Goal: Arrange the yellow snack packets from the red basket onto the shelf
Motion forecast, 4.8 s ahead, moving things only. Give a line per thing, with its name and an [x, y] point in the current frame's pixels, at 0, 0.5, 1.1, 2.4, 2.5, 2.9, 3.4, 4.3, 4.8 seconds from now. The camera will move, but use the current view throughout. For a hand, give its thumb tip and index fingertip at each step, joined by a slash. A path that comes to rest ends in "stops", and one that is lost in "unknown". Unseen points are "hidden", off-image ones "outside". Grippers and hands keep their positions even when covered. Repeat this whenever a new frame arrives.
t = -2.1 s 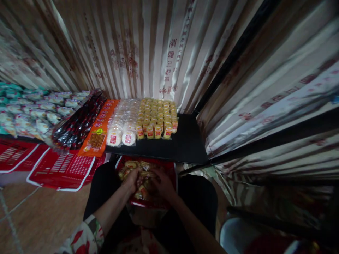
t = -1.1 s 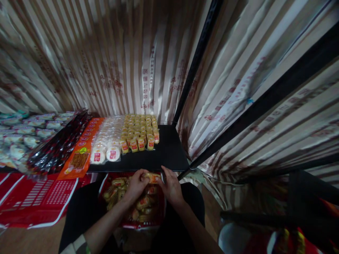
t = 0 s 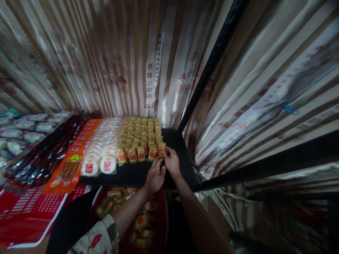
yellow snack packet: hidden hidden hidden hidden hidden [129, 211] [130, 205] [159, 190] [166, 166]
left hand: [163, 167]/[164, 159] [161, 164]/[161, 155] [159, 171]/[162, 165] [116, 219]/[119, 213] [116, 220]/[120, 215] [123, 220]/[127, 205] [135, 206]/[134, 199] [158, 203]/[151, 193] [159, 187]/[162, 173]
right hand: [164, 151]/[164, 147] [161, 152]/[162, 146] [160, 155]/[164, 150] [112, 224]/[114, 217] [116, 220]/[118, 215] [129, 222]/[132, 213] [138, 229]/[136, 217] [166, 195]/[169, 183] [168, 167]/[170, 159]

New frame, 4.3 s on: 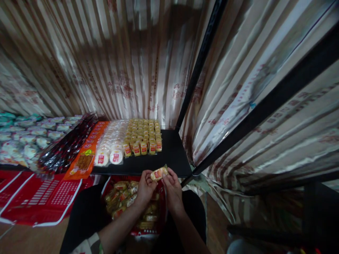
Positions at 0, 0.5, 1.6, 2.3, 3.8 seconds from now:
yellow snack packet: [159, 174] [164, 157] [159, 147] stops
left hand: [158, 181]/[152, 175] [159, 172]/[161, 162] [160, 166]/[160, 153] [159, 162]/[162, 154] [161, 163]/[160, 153]
right hand: [164, 175]/[167, 168] [166, 156]/[167, 151] [161, 148]/[161, 142] [166, 135]/[161, 134] [168, 127]/[161, 127]

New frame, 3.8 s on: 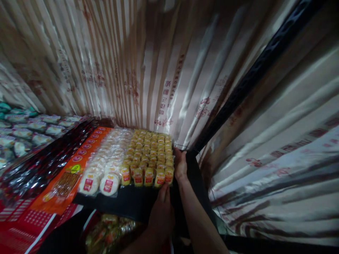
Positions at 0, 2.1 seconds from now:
left hand: [169, 206]/[170, 188] [111, 233]/[117, 218]
right hand: [186, 152]/[174, 148] [125, 230]/[122, 219]

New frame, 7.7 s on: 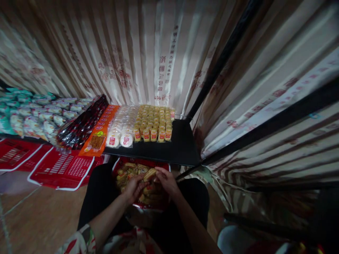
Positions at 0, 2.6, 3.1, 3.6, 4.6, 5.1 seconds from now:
yellow snack packet: [150, 174] [176, 115] stops
left hand: [144, 177]/[146, 175] [178, 120]/[179, 119] [178, 121]/[181, 120] [183, 133]/[187, 129] [141, 178]/[145, 174] unknown
right hand: [156, 173]/[153, 169] [177, 120]/[176, 118] [178, 122]/[176, 120] [182, 130]/[180, 127] [148, 173]/[145, 168] [147, 170]/[145, 167]

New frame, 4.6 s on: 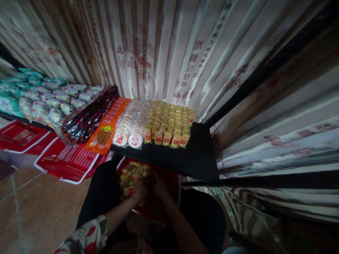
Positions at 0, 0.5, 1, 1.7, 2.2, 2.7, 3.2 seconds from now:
yellow snack packet: hidden hidden hidden [163, 180] [182, 173] [204, 142] [198, 125]
right hand: [154, 179]/[151, 172] [153, 174]/[151, 170] [155, 173]/[152, 175] [170, 181]/[166, 183] [186, 180]/[184, 169] [205, 147]/[204, 144] [199, 131]/[198, 128]

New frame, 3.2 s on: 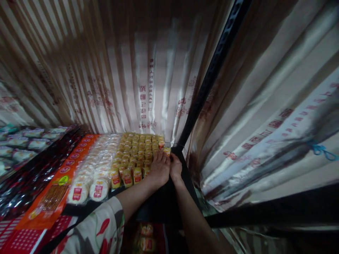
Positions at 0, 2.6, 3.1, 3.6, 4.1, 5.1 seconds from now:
left hand: [168, 167]/[170, 158] [171, 171]/[175, 163] outside outside/[100, 245] [94, 241]/[98, 233] unknown
right hand: [169, 157]/[168, 154] [169, 156]/[170, 151] [165, 210]/[166, 199] outside outside [130, 252]/[132, 239]

